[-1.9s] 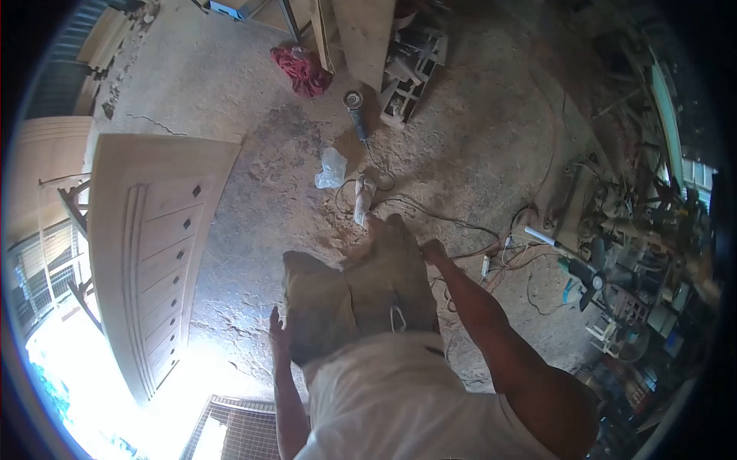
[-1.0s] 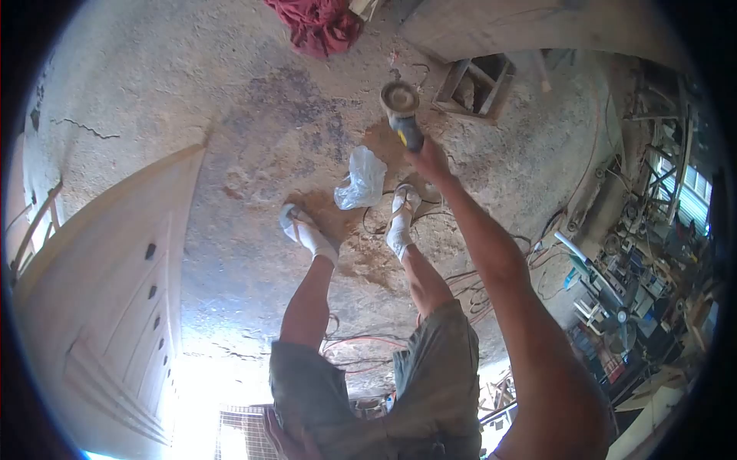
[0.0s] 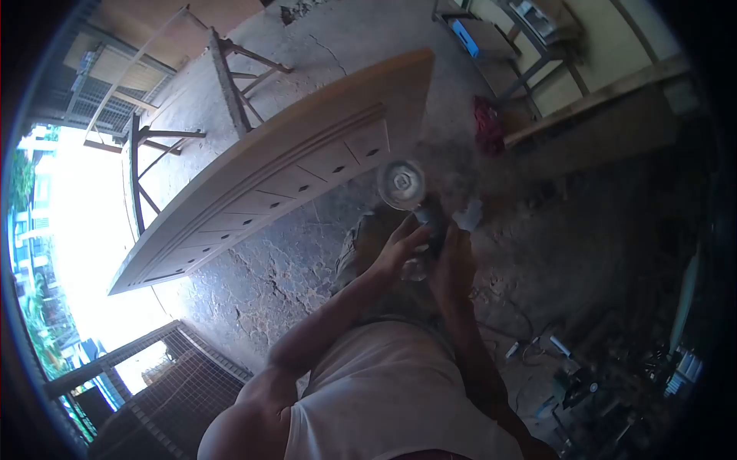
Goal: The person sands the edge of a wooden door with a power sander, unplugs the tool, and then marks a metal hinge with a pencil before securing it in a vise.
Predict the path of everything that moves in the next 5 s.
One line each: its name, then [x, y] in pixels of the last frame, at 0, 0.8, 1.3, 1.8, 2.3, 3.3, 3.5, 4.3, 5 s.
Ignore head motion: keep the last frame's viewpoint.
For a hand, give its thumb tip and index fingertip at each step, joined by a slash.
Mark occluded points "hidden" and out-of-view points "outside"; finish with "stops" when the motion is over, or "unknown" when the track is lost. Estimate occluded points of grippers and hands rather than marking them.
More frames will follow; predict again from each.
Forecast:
corded angle grinder with sanding disc: [421, 210] [202, 104] [199, 128] [152, 144] [140, 147] [129, 170] [135, 170] [187, 124] [293, 39]
left hand: [420, 219]/[423, 215] [297, 114]/[314, 123] [194, 175]/[195, 177] [186, 171]/[191, 183] [187, 172]/[191, 182] [186, 173]/[191, 182] [186, 172]/[191, 182] [214, 142]/[219, 157] [224, 147]/[223, 163]
right hand: [427, 252]/[451, 226] [287, 128]/[311, 116] [274, 143]/[294, 135] [254, 148]/[275, 138] [256, 149]/[278, 146] [223, 172]/[240, 165] [216, 177]/[234, 169] [256, 148]/[275, 140] [372, 90]/[395, 86]

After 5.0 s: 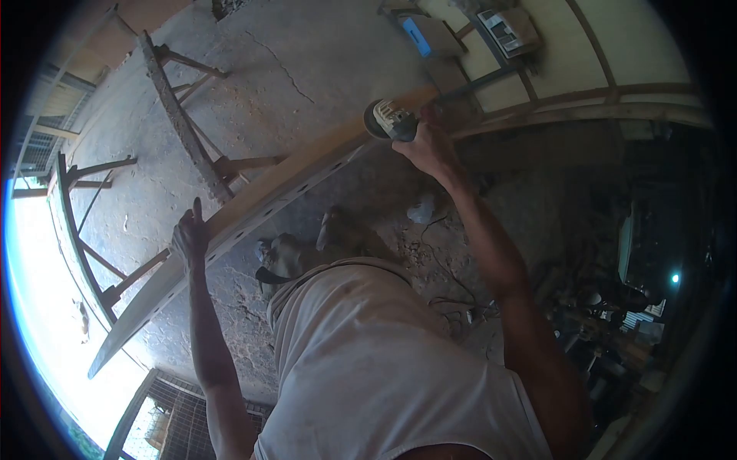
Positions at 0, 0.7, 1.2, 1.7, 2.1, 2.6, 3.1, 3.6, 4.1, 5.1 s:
corded angle grinder with sanding disc: [400, 125] [428, 109] [326, 150] [399, 111] [445, 91] [427, 116] [454, 104] [412, 122] [435, 103] [407, 119]
right hand: [398, 140]/[416, 133] [421, 125]/[434, 126] [333, 173]/[347, 155] [398, 125]/[413, 120] [441, 105]/[453, 104] [430, 131]/[442, 127] [453, 115]/[460, 109] [417, 137]/[427, 133] [429, 120]/[440, 121] [401, 135]/[415, 131]

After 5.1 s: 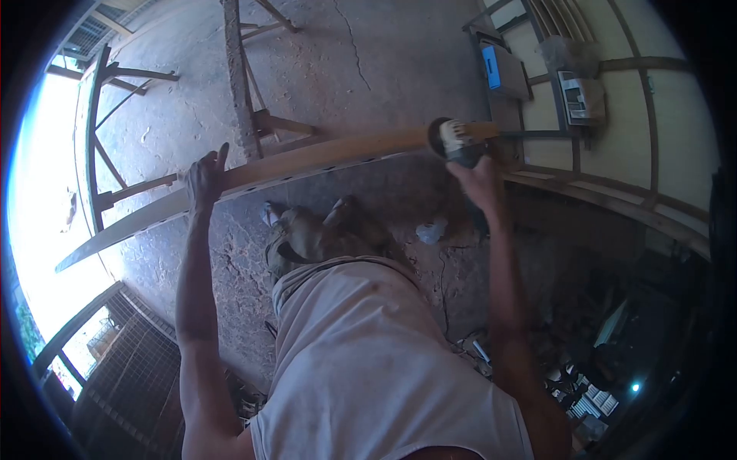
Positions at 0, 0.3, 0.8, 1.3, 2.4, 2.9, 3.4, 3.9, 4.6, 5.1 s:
corded angle grinder with sanding disc: [463, 151] [322, 169] [429, 144] [506, 173] [93, 274] [64, 265] [86, 265] [136, 339] [323, 400] [361, 458]
left hand: [221, 159]/[221, 150] [227, 150]/[219, 160] [228, 153]/[219, 165] [234, 172]/[220, 146] [102, 250]/[87, 242] [96, 268]/[80, 256] [91, 284]/[87, 275] [144, 296]/[146, 288] [244, 360]/[255, 357] [387, 330]/[388, 323]
right hand: [451, 164]/[465, 164] [329, 193]/[350, 176] [423, 165]/[440, 162] [489, 177]/[496, 183] [100, 291]/[106, 279] [67, 281]/[71, 269] [86, 271]/[92, 265] [134, 343]/[151, 343] [312, 402]/[320, 391] [365, 458]/[362, 453]

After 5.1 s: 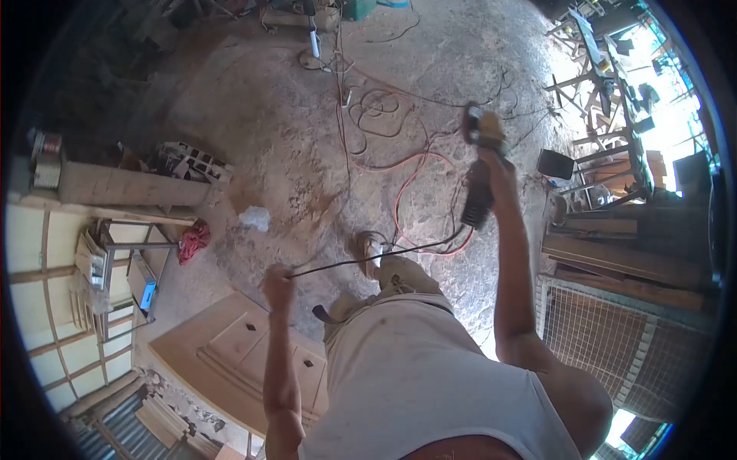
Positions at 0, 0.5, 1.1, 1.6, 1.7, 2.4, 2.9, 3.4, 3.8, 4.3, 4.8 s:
corded angle grinder with sanding disc: [486, 155] [420, 93] [366, 51] [378, 62] [372, 64] [365, 87] [373, 106] [375, 112] [372, 109] [371, 106] [385, 114]
white power strip with pale cord: [348, 98] [348, 98] [348, 98] [348, 98] [348, 98] [348, 98] [348, 98] [348, 98] [335, 86] stops
left hand: [292, 271]/[287, 276] [378, 113]/[382, 95] [343, 55]/[347, 53] [283, 73]/[278, 78] [284, 74]/[279, 79] [294, 70]/[290, 73] [314, 96]/[314, 95] [324, 103]/[324, 103] [321, 90]/[319, 90] [320, 101]/[317, 102] [322, 92]/[318, 92]
right hand: [482, 153]/[477, 159] [431, 80]/[424, 88] [378, 43]/[372, 48] [390, 62]/[383, 65] [390, 61]/[383, 64] [381, 87]/[371, 88] [382, 105]/[375, 110] [383, 111]/[376, 115] [379, 109]/[372, 113] [376, 106]/[368, 110] [390, 116]/[382, 114]

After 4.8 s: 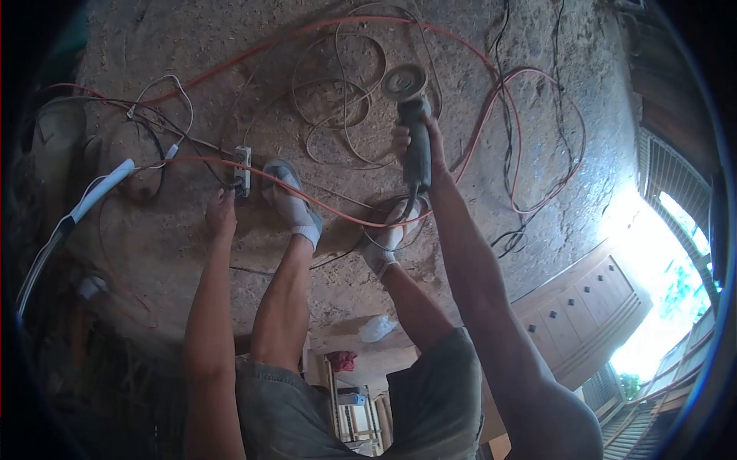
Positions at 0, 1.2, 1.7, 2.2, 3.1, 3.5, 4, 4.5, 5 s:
corded angle grinder with sanding disc: [413, 121] [427, 132] [427, 132] [425, 132] [548, 348] [570, 357] [706, 157] hidden hidden
white power strip with pale cord: [242, 170] [248, 166] [215, 179] [202, 174] [202, 174] [202, 174] hidden hidden hidden
left hand: [229, 192]/[222, 191] [225, 192]/[248, 191] [203, 189]/[223, 190] [355, 266]/[347, 265] outside/[282, 447] outside unknown
right hand: [428, 113]/[402, 122] [237, 203]/[248, 209] [237, 247]/[239, 241] [411, 165]/[425, 158] [551, 401]/[557, 387] [571, 401]/[574, 392] unknown

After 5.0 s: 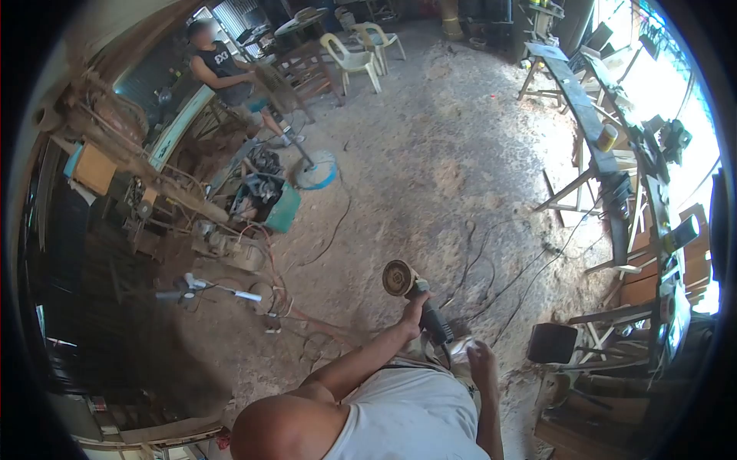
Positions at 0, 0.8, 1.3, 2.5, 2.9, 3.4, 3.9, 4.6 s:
corded angle grinder with sanding disc: [420, 301] [521, 208] [536, 246] [544, 259] [538, 254] [526, 246] stops
plug with grey cable: hidden [586, 203] [562, 224] [554, 247] [564, 243] stops
left hand: [430, 292]/[432, 297] [542, 196]/[538, 200] [548, 233]/[543, 238] [553, 245]/[547, 251] [549, 240]/[546, 244] [539, 230]/[535, 238] [539, 228]/[537, 236] [544, 230]/[542, 235]
right hand: [468, 350]/[475, 341] [577, 275]/[576, 278] [556, 246]/[560, 244] [548, 252]/[549, 254] [564, 248]/[571, 247] [548, 247]/[545, 252] [539, 234]/[535, 238] [548, 259]/[547, 262]

